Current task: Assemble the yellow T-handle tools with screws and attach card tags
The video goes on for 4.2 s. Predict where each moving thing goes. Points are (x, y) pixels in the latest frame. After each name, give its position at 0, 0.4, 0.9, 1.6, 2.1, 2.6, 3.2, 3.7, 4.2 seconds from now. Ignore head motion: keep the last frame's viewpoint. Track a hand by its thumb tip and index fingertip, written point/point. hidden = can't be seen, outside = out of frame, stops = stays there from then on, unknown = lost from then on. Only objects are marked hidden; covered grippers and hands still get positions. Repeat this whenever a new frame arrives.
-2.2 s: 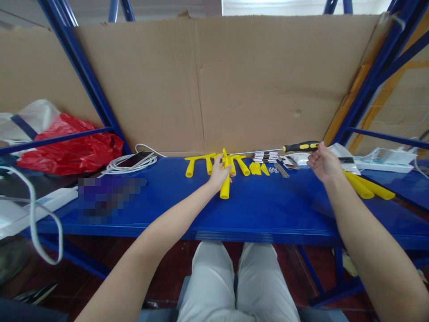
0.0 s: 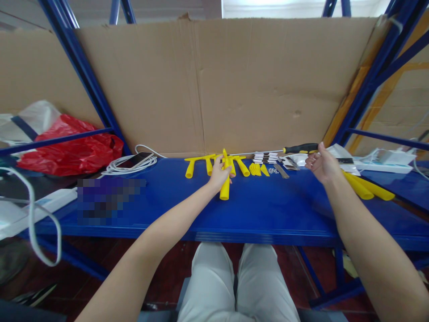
black and yellow screwdriver: (291, 149) (291, 150) (295, 154) (282, 165) (275, 186) (275, 186) (277, 197) (273, 185) (272, 180)
left hand: (232, 166)/(225, 155) (231, 166)/(225, 154) (229, 164)/(222, 154) (230, 171)/(230, 158) (234, 173)/(227, 161) (235, 175)/(232, 165) (235, 176)/(231, 164) (237, 182)/(235, 166) (234, 180)/(237, 165)
right hand: (320, 136)/(317, 151) (317, 138)/(312, 149) (320, 149)/(316, 148) (302, 157)/(297, 158) (284, 173)/(285, 172) (271, 171)/(269, 175) (277, 202)/(273, 196) (272, 190)/(269, 190) (269, 183)/(264, 179)

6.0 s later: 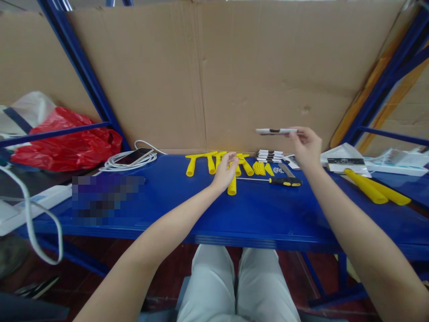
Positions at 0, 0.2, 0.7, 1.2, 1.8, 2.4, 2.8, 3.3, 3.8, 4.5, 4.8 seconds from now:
yellow T-handle scraper: (233, 178) (233, 178) (233, 178) (233, 178) (233, 178) (233, 178) (231, 177) (233, 171) (215, 160) (240, 169) (246, 172)
black and white card tag: (276, 131) (255, 150) (249, 157) (249, 156) (248, 156) (248, 151) (257, 147) (255, 148) (253, 153) (240, 160) (240, 158)
left hand: (236, 159)/(237, 155) (234, 154)/(237, 154) (233, 156)/(232, 160) (237, 162)/(236, 167) (235, 159)/(231, 163) (236, 158)/(231, 158) (232, 165)/(224, 162) (236, 165)/(234, 166) (211, 150)/(211, 153) (230, 152)/(233, 153) (231, 155)/(234, 153)
right hand: (284, 136)/(281, 134) (268, 151)/(264, 149) (265, 154)/(258, 152) unknown

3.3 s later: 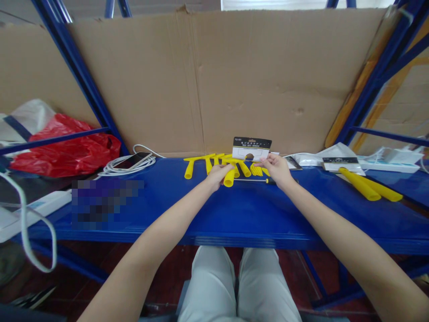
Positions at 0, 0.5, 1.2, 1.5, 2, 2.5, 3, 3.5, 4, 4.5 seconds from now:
yellow T-handle scraper: (230, 173) (212, 162) (237, 170) (243, 173) (245, 177) (247, 187) stops
black and white card tag: (251, 149) (249, 154) (237, 161) (237, 160) (240, 158) (241, 157) (246, 153) (247, 153) (248, 154) (249, 156)
left hand: (234, 167)/(231, 167) (209, 153)/(209, 155) (227, 154)/(230, 155) (228, 157)/(231, 155) (231, 162)/(235, 159) (225, 154)/(232, 155) (218, 149)/(227, 157) (251, 177)/(246, 167) (253, 179)/(246, 165) (252, 180)/(244, 156)
right hand: (259, 156)/(259, 159) (257, 159)/(257, 161) (247, 168)/(248, 170) (246, 166)/(248, 168) (247, 164)/(250, 166) (249, 162)/(251, 165) (254, 158)/(257, 163) (255, 158)/(258, 162) (256, 159)/(266, 156) (257, 160)/(268, 157)

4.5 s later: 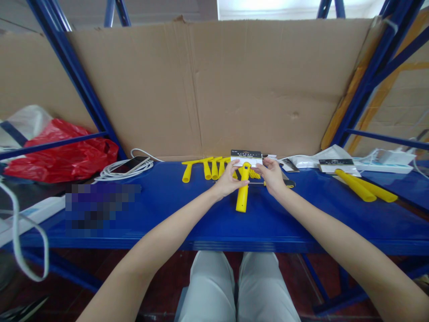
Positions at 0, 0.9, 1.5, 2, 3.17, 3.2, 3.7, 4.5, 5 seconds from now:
yellow T-handle scraper: (243, 187) (243, 186) (255, 191) (256, 192) (349, 170) (349, 172) (354, 182) (370, 185) (370, 185)
black and white card tag: (246, 159) (236, 160) (242, 160) (242, 161) (330, 146) (333, 147) (337, 163) (344, 163) (344, 163)
left hand: (250, 183)/(241, 159) (249, 181)/(235, 154) (249, 189)/(243, 156) (241, 186)/(241, 157) (243, 187)/(245, 162) (243, 187)/(245, 162) (242, 188)/(246, 165) (239, 182)/(246, 183) (240, 187)/(242, 181)
right hand: (254, 163)/(265, 160) (244, 169)/(247, 164) (243, 176)/(245, 168) (243, 177)/(238, 172) (327, 157)/(323, 155) (330, 159)/(326, 157) (346, 170)/(336, 171) (311, 143)/(306, 141) (274, 166)/(269, 165)

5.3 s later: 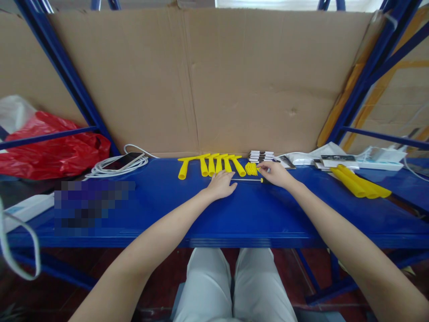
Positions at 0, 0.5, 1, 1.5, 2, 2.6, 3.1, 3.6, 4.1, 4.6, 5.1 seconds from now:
yellow T-handle scraper: (239, 166) (239, 166) (238, 164) (230, 151) (245, 159) (241, 171) (239, 172) stops
small yellow clamp strip: (259, 168) (260, 170) (261, 169) (261, 169) (268, 160) (257, 163) (251, 165) (247, 166) stops
left hand: (236, 183)/(235, 173) (244, 175)/(244, 168) (247, 165)/(245, 161) (223, 148)/(225, 146) (233, 156)/(229, 158) (239, 179)/(244, 168) (235, 177)/(243, 168) stops
right hand: (261, 169)/(255, 168) (263, 168)/(257, 168) (264, 167)/(258, 167) (263, 168)/(257, 168) (264, 159)/(262, 153) (256, 168)/(249, 156) (251, 170)/(243, 158) (287, 163)/(283, 161) (277, 172)/(280, 173) stops

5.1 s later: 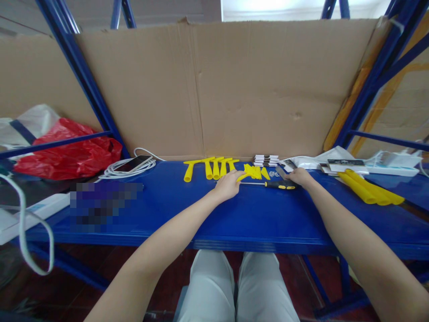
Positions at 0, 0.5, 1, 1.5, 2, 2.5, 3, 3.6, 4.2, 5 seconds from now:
metal scraper blade: (282, 173) (282, 171) (282, 171) (286, 165) (265, 159) (251, 170) (253, 174) stops
right hand: (284, 176)/(287, 180) (284, 176)/(285, 178) (279, 171)/(284, 172) (287, 169)/(287, 168) (269, 162)/(266, 158) (256, 171)/(253, 168) (254, 175)/(253, 172) (251, 175)/(256, 176) stops

